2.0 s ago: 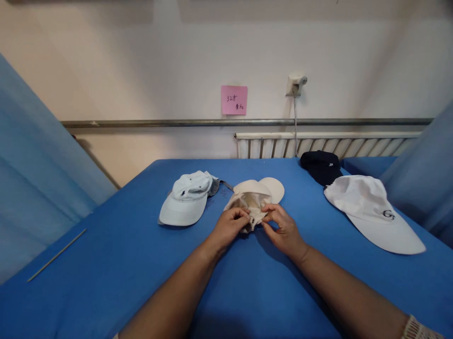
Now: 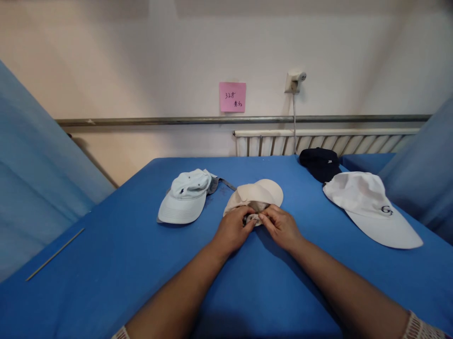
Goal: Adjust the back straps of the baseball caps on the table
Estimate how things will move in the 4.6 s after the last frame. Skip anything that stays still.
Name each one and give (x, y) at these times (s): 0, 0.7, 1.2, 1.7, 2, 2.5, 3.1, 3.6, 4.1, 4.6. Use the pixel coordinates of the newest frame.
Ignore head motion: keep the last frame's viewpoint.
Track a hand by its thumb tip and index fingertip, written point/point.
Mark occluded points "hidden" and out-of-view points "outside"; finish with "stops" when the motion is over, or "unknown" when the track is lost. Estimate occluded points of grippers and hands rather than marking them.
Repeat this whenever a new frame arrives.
right hand: (261, 216)/(260, 221) (262, 213)/(263, 211) (259, 219)/(257, 223) (259, 222)/(260, 225) (258, 224)/(260, 227) (256, 225)/(256, 228) (257, 222)/(258, 225) stops

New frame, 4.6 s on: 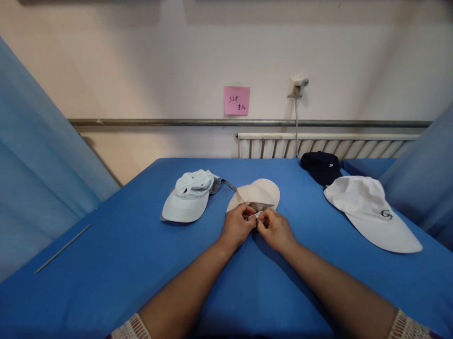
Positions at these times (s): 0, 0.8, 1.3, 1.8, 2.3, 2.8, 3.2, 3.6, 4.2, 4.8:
left hand: (255, 217)/(256, 216) (252, 218)/(255, 218) (255, 217)/(251, 217) (251, 218)/(251, 219) (250, 215)/(247, 215) (254, 214)/(248, 212) (256, 222)/(252, 215) (252, 220)/(251, 216) (253, 217)/(248, 210) (258, 217)/(250, 216)

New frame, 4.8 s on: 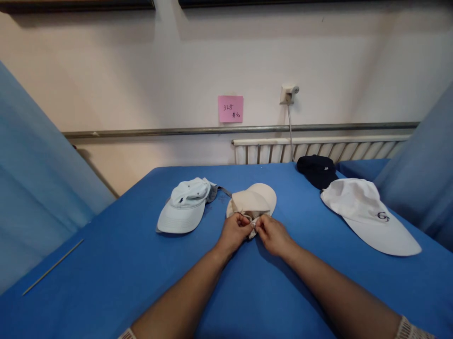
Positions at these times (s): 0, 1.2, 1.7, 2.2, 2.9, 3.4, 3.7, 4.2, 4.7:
left hand: (256, 225)/(248, 224) (255, 224)/(249, 223) (252, 220)/(249, 220) (252, 224)/(250, 220) (250, 222)/(248, 216) (250, 221)/(247, 217) (251, 221)/(247, 217) (254, 229)/(252, 221) (245, 226)/(252, 226)
right hand: (259, 227)/(258, 229) (258, 228)/(257, 229) (257, 222)/(256, 223) (255, 226)/(256, 227) (253, 220)/(258, 224) (253, 225)/(258, 227) (251, 226)/(257, 227) (253, 224)/(258, 226) (261, 216)/(257, 222)

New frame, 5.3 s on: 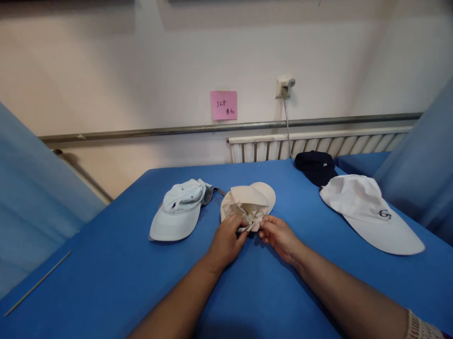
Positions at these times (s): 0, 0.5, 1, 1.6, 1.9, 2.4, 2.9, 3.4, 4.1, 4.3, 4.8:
left hand: (246, 232)/(249, 229) (245, 232)/(253, 229) (252, 227)/(251, 227) (250, 228)/(248, 227) (253, 228)/(250, 226) (253, 230)/(253, 230) (251, 229)/(251, 230) (257, 239)/(259, 222) (253, 227)/(255, 231) (252, 226)/(254, 232) (255, 236)/(255, 229)
right hand: (257, 223)/(260, 224) (259, 224)/(257, 220) (255, 225)/(255, 220) (253, 230)/(250, 225) (253, 227)/(253, 225) (253, 226)/(253, 225) (254, 227)/(253, 225) (259, 219)/(259, 218) (258, 222)/(260, 222) (253, 226)/(257, 226) (255, 230)/(260, 233)

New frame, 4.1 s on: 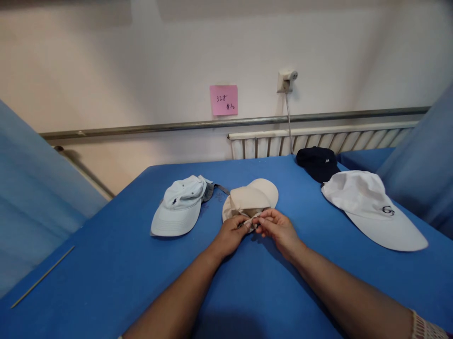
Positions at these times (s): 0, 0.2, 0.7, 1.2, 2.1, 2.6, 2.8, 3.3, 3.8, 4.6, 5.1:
left hand: (253, 223)/(256, 227) (253, 222)/(254, 228) (256, 232)/(255, 225) (248, 217)/(247, 224) (245, 215)/(245, 221) (251, 225)/(247, 224) (251, 227)/(247, 226) (253, 225)/(249, 224) (246, 217)/(245, 225) (248, 231)/(260, 227) (234, 218)/(233, 211)
right hand: (258, 218)/(261, 218) (253, 222)/(257, 222) (255, 226)/(261, 229) unknown

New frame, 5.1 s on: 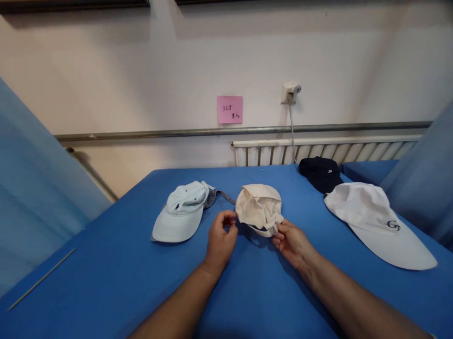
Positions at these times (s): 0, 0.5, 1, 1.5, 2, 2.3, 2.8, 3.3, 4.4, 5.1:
beige baseball cap: (258, 209) (255, 207) (256, 213) (256, 217) (257, 219) (258, 221) (256, 221) (246, 222) (235, 220) (246, 244)
left hand: (236, 225)/(236, 218) (233, 214)/(236, 211) (233, 223)/(241, 215) (240, 222)/(245, 213) (244, 223)/(239, 211) (251, 229)/(248, 220) (243, 224)/(245, 225) (221, 215)/(222, 216) (207, 210)/(213, 207) (208, 210)/(210, 205)
right hand: (271, 225)/(273, 218) (273, 226)/(278, 221) (279, 210)/(280, 219) (269, 223)/(275, 219) (274, 220)/(274, 225) (275, 221)/(274, 226) (271, 223)/(272, 229) (278, 216)/(276, 215) (262, 197)/(264, 195) (284, 222)/(289, 229)

